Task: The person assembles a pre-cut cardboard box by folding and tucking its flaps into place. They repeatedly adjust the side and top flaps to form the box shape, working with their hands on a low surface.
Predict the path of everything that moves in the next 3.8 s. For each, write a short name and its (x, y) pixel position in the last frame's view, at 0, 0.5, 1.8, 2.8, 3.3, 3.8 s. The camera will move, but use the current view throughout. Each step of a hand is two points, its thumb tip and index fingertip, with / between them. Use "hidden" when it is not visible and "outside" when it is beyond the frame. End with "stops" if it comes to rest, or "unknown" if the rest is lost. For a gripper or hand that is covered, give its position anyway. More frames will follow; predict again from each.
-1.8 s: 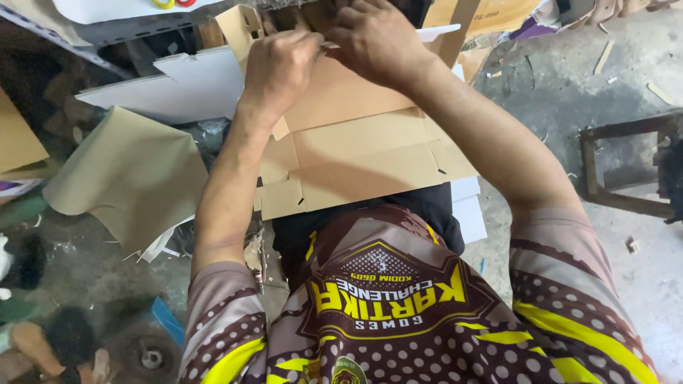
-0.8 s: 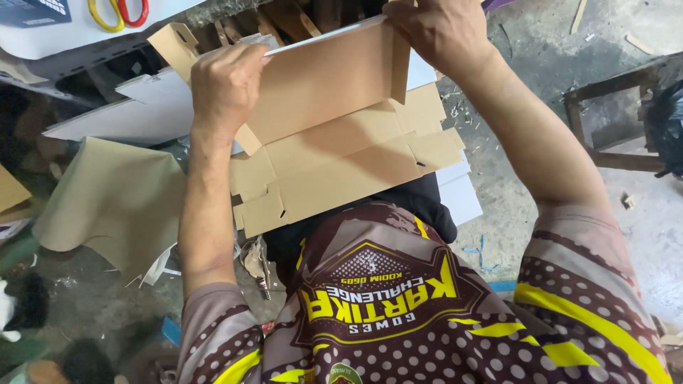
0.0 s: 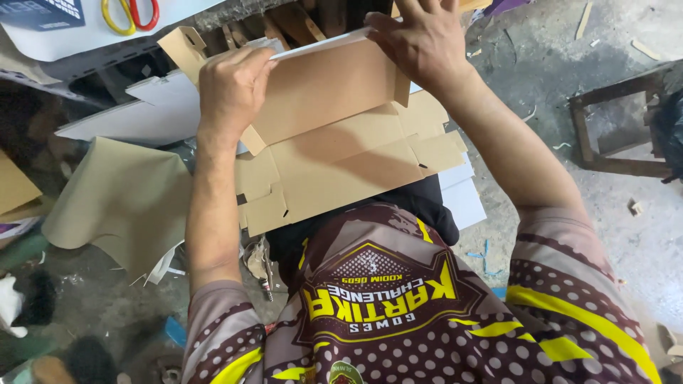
brown and white cardboard box blank: (333, 125) (325, 124) (319, 130) (320, 129) stops
left hand: (270, 60)/(267, 65) (349, 28)/(343, 40) (226, 73)/(210, 84) (219, 75)/(222, 58) (215, 61)/(212, 54) (181, 15)/(191, 3)
right hand: (368, 25)/(374, 17) (357, 13)/(369, 24) (371, 12)/(379, 29) (366, 35)/(377, 18) (365, 8)/outside (347, 22)/outside

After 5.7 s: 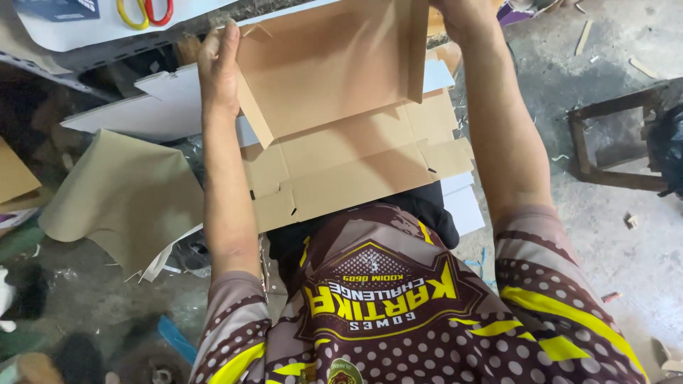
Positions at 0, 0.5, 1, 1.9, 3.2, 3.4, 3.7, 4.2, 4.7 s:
left hand: (228, 26)/(242, 35) (216, 14)/(234, 12) (218, 17)/(232, 38) (231, 20)/(221, 0) (208, 35)/(204, 7) (209, 37)/(203, 6) (212, 36)/(207, 11) (222, 43)/(226, 27) (255, 60)/(229, 51)

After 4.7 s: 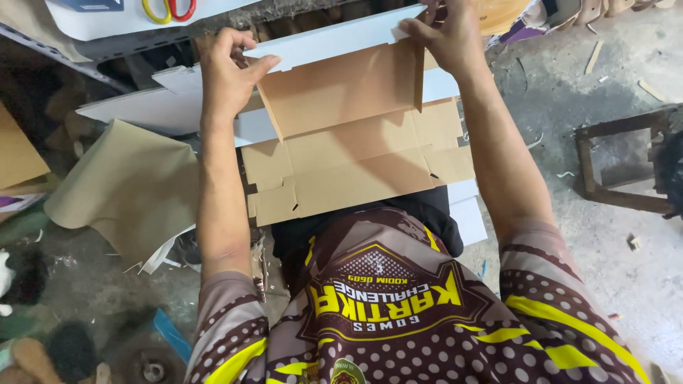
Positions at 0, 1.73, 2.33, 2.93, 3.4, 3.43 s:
left hand: (276, 59)/(253, 49) (287, 44)/(285, 36) (287, 45)/(285, 38) (277, 47)/(276, 51) stops
right hand: (405, 23)/(428, 13) (392, 12)/(410, 19) (395, 17)/(408, 18) (399, 24)/(409, 22) (398, 18)/(411, 23) (398, 16)/(411, 23)

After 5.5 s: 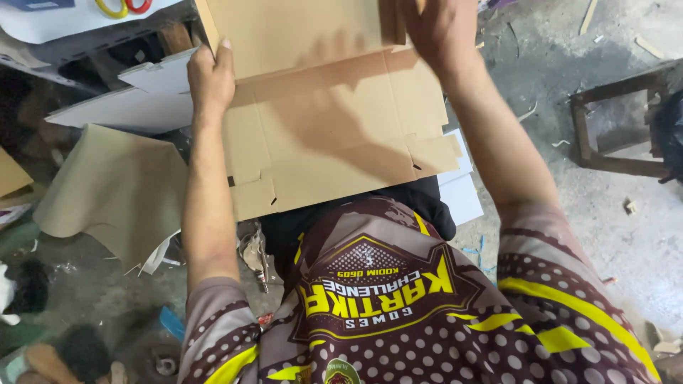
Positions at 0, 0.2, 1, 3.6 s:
brown and white cardboard box blank: (326, 96) (330, 94) (325, 87) (322, 73)
left hand: (226, 41)/(228, 53) (222, 22)/(215, 42) unknown

